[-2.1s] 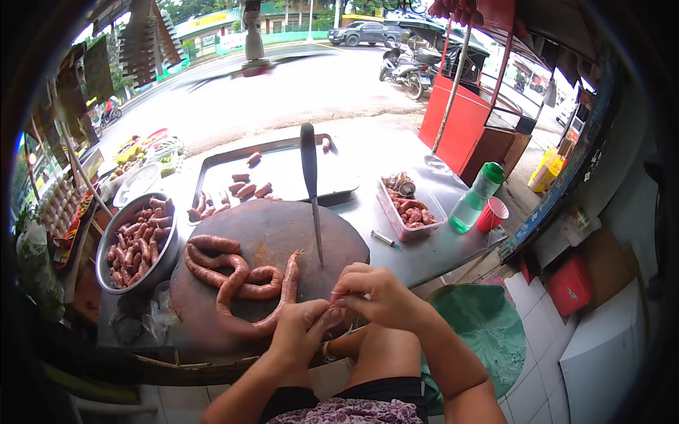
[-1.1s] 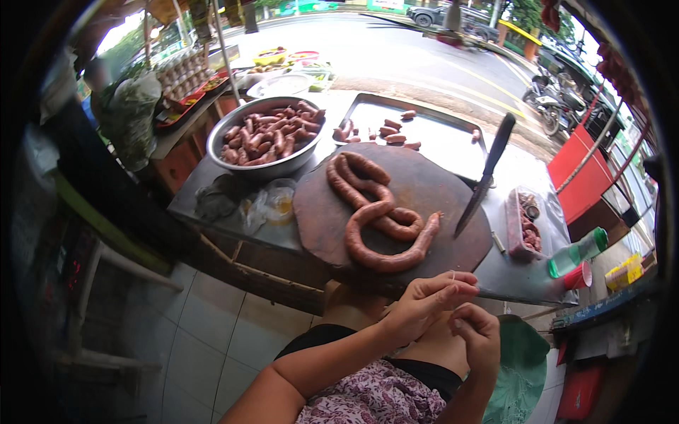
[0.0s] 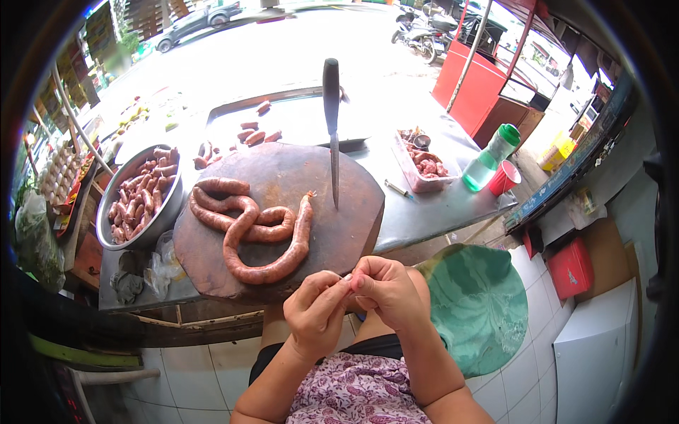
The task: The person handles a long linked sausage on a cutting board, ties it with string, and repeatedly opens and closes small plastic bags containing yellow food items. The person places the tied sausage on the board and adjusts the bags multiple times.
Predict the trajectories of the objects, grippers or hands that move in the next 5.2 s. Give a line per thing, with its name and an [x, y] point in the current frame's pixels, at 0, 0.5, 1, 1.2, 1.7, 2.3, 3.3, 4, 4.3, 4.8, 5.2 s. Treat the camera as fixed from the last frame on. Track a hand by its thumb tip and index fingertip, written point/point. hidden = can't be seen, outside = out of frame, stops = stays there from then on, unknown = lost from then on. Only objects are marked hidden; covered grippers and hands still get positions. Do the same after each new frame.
thin white string: [347, 278] [362, 272] [345, 262] [338, 258] [322, 248] [306, 249] [302, 257] [318, 262] [325, 265] [337, 268] [322, 231]
left hand: [349, 289]/[351, 269] [350, 288]/[348, 267] [342, 290]/[342, 291] [354, 289]/[356, 291] [310, 276]/[295, 245] [233, 255]/[250, 261] [277, 266]/[297, 279] [319, 285]/[320, 265] [315, 284]/[311, 268] [322, 278]/[321, 271] [286, 265]/[281, 243]
right hand: [354, 274]/[360, 280] [331, 303]/[337, 300] [351, 287]/[350, 277] [361, 289]/[365, 286] [330, 263]/[332, 266] [350, 234]/[346, 215] [315, 266]/[316, 262] [311, 286]/[314, 288] [327, 272]/[329, 276] [332, 273]/[332, 275] [300, 232]/[297, 234]

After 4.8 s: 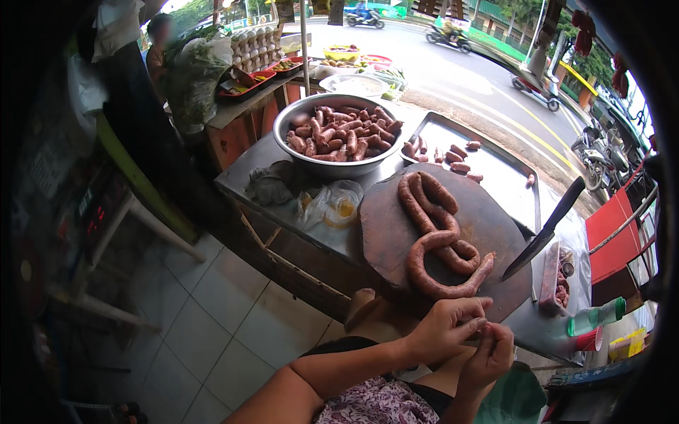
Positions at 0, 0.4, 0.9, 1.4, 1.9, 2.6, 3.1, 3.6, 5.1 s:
thin white string: [483, 323] [494, 290] [504, 245] [497, 279] stops
clear plastic bag with fried food: [311, 208] [311, 208] [310, 205] [298, 208] [381, 270] [424, 321] hidden hidden [443, 382]
left hand: [480, 325]/[483, 319] [477, 299]/[480, 281] [310, 214]/[295, 206] [296, 213]/[287, 203] [381, 278]/[374, 251] [409, 315]/[428, 298] outside [401, 399]/[419, 399] [416, 411]/[440, 379]
right hand: [487, 326]/[485, 327] [485, 280]/[481, 279] [476, 280]/[475, 259] [439, 293]/[436, 279] [392, 281]/[405, 247] [434, 339]/[454, 304] outside outside [450, 423]/[475, 397]

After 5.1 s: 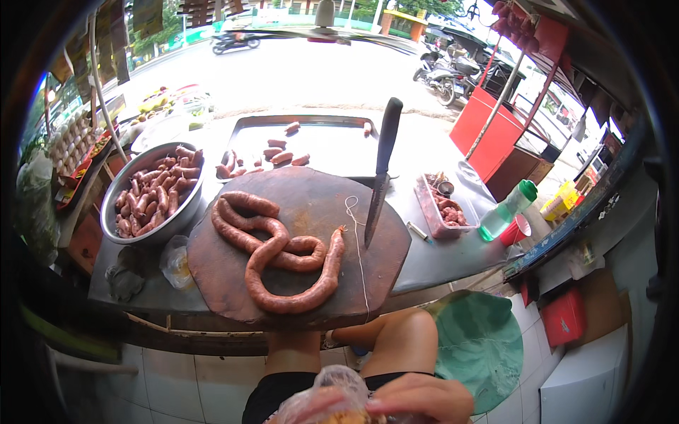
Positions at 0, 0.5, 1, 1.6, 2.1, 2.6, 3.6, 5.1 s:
clear plastic bag with fried food: [337, 401] [315, 340] [307, 335] [321, 334] [344, 331] [347, 327] [341, 343] [320, 326]
left hand: outside/[332, 398] [309, 345]/[300, 307] [318, 340]/[301, 299] [317, 343]/[304, 309] [314, 339]/[319, 319] [327, 349]/[321, 321] [326, 350]/[319, 319] [306, 330]/[293, 309]
right hand: outside/[374, 407] [327, 347]/[328, 322] [323, 337]/[321, 311] [326, 384]/[316, 358] [306, 371]/[303, 356] [317, 377]/[311, 364] outside outside

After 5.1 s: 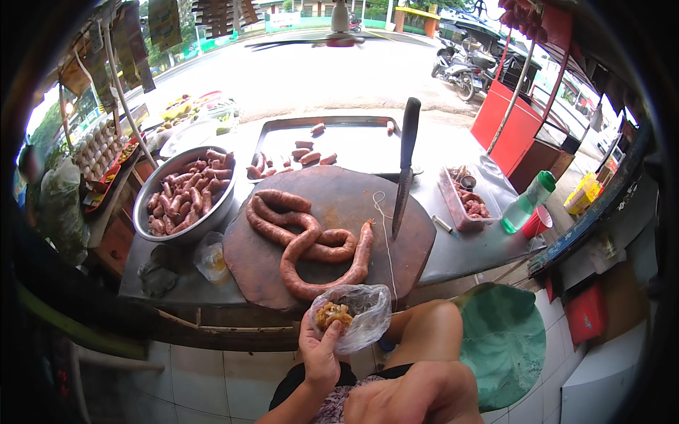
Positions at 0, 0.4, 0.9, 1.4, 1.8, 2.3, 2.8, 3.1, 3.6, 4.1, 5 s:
clear plastic bag with fried food: [350, 317] [350, 317] [349, 316] [353, 317] [357, 316] [328, 304] [317, 304] [317, 303] [309, 303] [307, 304] [277, 269]
small torn piece of fried food: hidden hidden hidden hidden hidden hidden hidden hidden hidden [308, 280] [275, 243]
left hand: [337, 321]/[325, 302] [337, 323]/[325, 302] [338, 322]/[325, 299] [352, 332]/[331, 299] [356, 334]/[329, 295] [304, 307]/[301, 280] [285, 304]/[296, 287] [286, 306]/[295, 286] [281, 304]/[287, 286] [277, 305]/[283, 287] [278, 276]/[246, 240]
right hand: outside outside [410, 326]/[418, 283] [363, 316]/[360, 293] [358, 325]/[355, 298] [337, 302]/[321, 285] [321, 299]/[308, 289] [323, 296]/[316, 281] [319, 289]/[312, 275] [311, 284]/[307, 271] [275, 251]/[278, 240]

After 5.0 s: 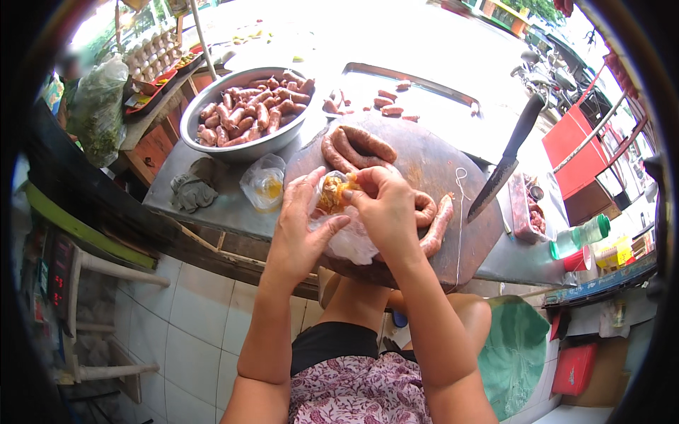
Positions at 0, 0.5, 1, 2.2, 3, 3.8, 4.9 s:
small torn piece of fried food: [351, 185] [345, 199] [343, 200] hidden hidden [282, 188] [270, 161]
left hand: [349, 223]/[320, 172] [334, 228]/[328, 180] [345, 212]/[342, 187] [261, 208]/[257, 202] [272, 210]/[266, 202] [270, 207]/[267, 205] [264, 214]/[257, 204]
right hand: [350, 194]/[355, 183] [346, 205]/[349, 191] [356, 206]/[351, 187] [283, 189]/[281, 184] [279, 194]/[281, 186] [285, 186]/[282, 178] [272, 161]/[273, 159]

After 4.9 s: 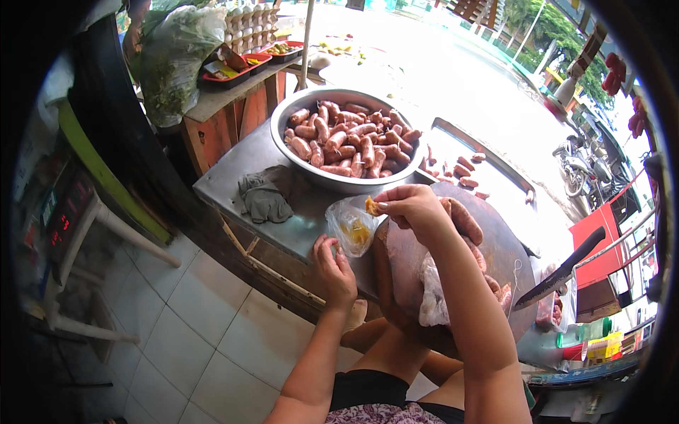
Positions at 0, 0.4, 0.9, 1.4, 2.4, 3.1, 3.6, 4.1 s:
left hand: [339, 252]/[335, 240] [337, 251]/[332, 240] [327, 247]/[320, 237] [362, 247]/[366, 235] [393, 240]/[395, 232] [390, 241]/[391, 233] [383, 235]/[385, 223] [417, 251]/[417, 241]
right hand: [377, 208]/[375, 204] outside [429, 359]/[420, 346] [435, 385]/[428, 375] [429, 364]/[419, 356] [431, 356]/[426, 344] [427, 347]/[422, 340] [439, 357]/[438, 348]

